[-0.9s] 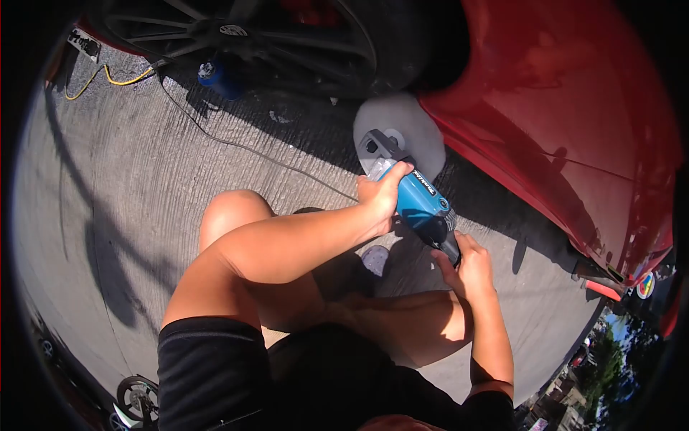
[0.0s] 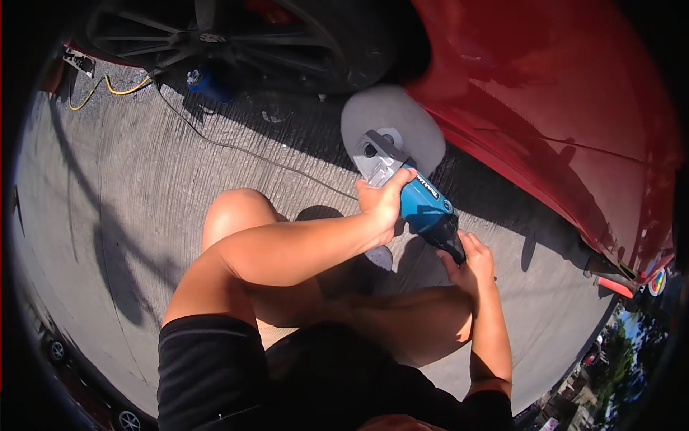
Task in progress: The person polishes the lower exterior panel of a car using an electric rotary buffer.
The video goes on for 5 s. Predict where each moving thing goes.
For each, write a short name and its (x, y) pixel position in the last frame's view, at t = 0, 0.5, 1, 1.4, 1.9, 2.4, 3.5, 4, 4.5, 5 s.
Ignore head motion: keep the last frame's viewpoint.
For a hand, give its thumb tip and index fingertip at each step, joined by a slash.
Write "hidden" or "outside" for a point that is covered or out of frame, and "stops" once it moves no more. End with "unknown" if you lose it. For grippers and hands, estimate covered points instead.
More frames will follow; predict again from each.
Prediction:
blue rotary buffer with white pad: (405, 179) (400, 184) (415, 178) (419, 182) (420, 185) (424, 186) (431, 180) (428, 192) (421, 179) (410, 177)
left hand: (412, 173)/(378, 180) (411, 185)/(376, 192) (416, 162)/(406, 171) (426, 166)/(413, 176) (432, 168)/(417, 181) (428, 169)/(409, 183) (454, 175)/(431, 182) (443, 183)/(428, 192) (442, 171)/(425, 175) (431, 170)/(419, 173)
right hand: (440, 253)/(457, 233) (432, 262)/(439, 243) (460, 245)/(468, 232) (469, 240)/(472, 226) (469, 238)/(472, 225) (462, 247)/(465, 239) (482, 227)/(483, 216) (479, 238)/(478, 227) (471, 229)/(473, 217) (468, 225)/(470, 214)

